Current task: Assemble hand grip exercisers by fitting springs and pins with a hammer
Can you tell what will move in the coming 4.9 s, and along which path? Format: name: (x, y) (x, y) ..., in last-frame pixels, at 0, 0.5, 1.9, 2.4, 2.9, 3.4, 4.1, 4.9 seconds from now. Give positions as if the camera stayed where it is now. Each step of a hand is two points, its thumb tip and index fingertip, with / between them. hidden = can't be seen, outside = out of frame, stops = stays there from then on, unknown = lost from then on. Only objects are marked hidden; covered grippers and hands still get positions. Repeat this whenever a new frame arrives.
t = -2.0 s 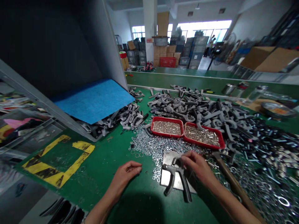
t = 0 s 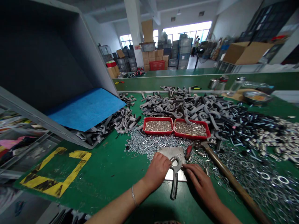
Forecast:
wooden-handled hammer: (226, 173) (226, 173) hidden (201, 173) (204, 178) (202, 177) (194, 171) (190, 176)
left hand: (172, 165)/(171, 165) (172, 167)/(172, 168) (154, 126)/(155, 126) (170, 154)/(172, 157) (175, 154)/(176, 158) (177, 159)/(177, 160) (162, 177)/(164, 179) (161, 176)/(162, 178)

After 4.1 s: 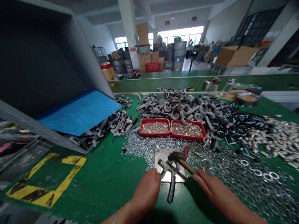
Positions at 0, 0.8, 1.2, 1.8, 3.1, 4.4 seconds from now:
gray and black hand grip exerciser: (170, 170) (170, 174) (173, 184) (98, 172) (103, 169) (103, 169)
wooden-handled hammer: (192, 170) (187, 176) (190, 167) hidden (239, 169) (239, 169)
left hand: (161, 178)/(162, 180) (159, 177)/(160, 180) (160, 180)/(160, 181) (118, 168)/(122, 161) (147, 171)/(149, 171) outside/(174, 216)
right hand: (196, 176)/(196, 182) (191, 178)/(193, 185) (190, 167)/(194, 178) (200, 158)/(196, 155) (187, 164)/(190, 166) (180, 213)/(182, 219)

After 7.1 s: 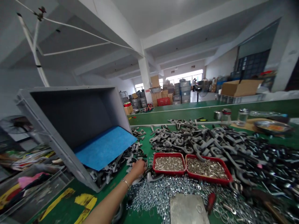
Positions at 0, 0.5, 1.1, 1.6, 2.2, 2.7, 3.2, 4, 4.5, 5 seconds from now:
gray and black grip handle: (142, 163) (157, 188) outside outside outside outside outside outside outside outside
adjusting screw with black knob: hidden hidden hidden hidden outside (199, 218) outside outside outside outside
left hand: (146, 166)/(145, 167) (152, 189)/(150, 185) outside outside outside outside outside outside outside outside

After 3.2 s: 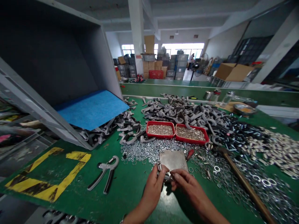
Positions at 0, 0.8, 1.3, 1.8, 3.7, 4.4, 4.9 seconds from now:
gray and black grip handle: (164, 179) (167, 186) (166, 196) (163, 196) (171, 194) stops
steel coil spring: (159, 167) (164, 173) (162, 175) (157, 177) (166, 175) stops
adjusting screw with black knob: (172, 179) (175, 185) (172, 194) (172, 194) (183, 185) (184, 188) (182, 191)
left hand: (164, 168)/(167, 171) (169, 174)/(170, 174) (168, 178)/(171, 179) (164, 179)/(166, 184) (171, 175)/(173, 181) stops
right hand: (176, 173)/(172, 174) (173, 191)/(170, 185) (170, 200)/(165, 187) (171, 204)/(168, 192) (189, 188)/(186, 182) (189, 194)/(187, 188) (184, 196)/(182, 192)

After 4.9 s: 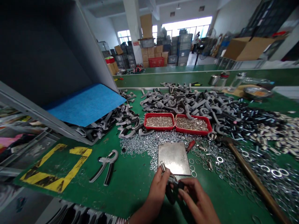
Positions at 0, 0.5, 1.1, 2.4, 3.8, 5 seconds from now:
steel coil spring: (163, 167) (164, 169) (162, 171) (167, 168) (167, 173) (167, 179)
adjusting screw with black knob: (179, 184) (176, 183) (173, 185) (177, 183) (177, 183) hidden
left hand: (168, 169)/(170, 173) (170, 171)/(171, 176) (167, 173)/(168, 177) (171, 171)/(172, 175) (172, 173)/(173, 176) (170, 179)/(172, 181)
right hand: (181, 190)/(179, 185) (177, 185)/(174, 189) (172, 190)/(173, 192) (172, 188)/(172, 181) (178, 180)/(176, 191) (173, 182)/(169, 200)

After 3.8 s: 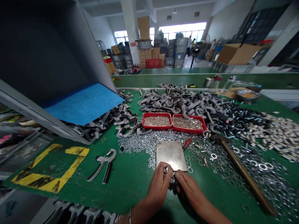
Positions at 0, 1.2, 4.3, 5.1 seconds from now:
wooden-handled hammer: (239, 166) (239, 166) (239, 166) (244, 158)
gray and black grip handle: (170, 180) (168, 186) (166, 154) (168, 155)
steel coil spring: (165, 169) (165, 175) (175, 151) (175, 151)
left hand: (170, 169)/(172, 172) (168, 174)/(170, 176) (182, 121)/(184, 119) (168, 147)/(168, 149)
right hand: (176, 174)/(174, 185) (171, 177)/(167, 194) (220, 171)/(213, 165) (237, 150)/(236, 157)

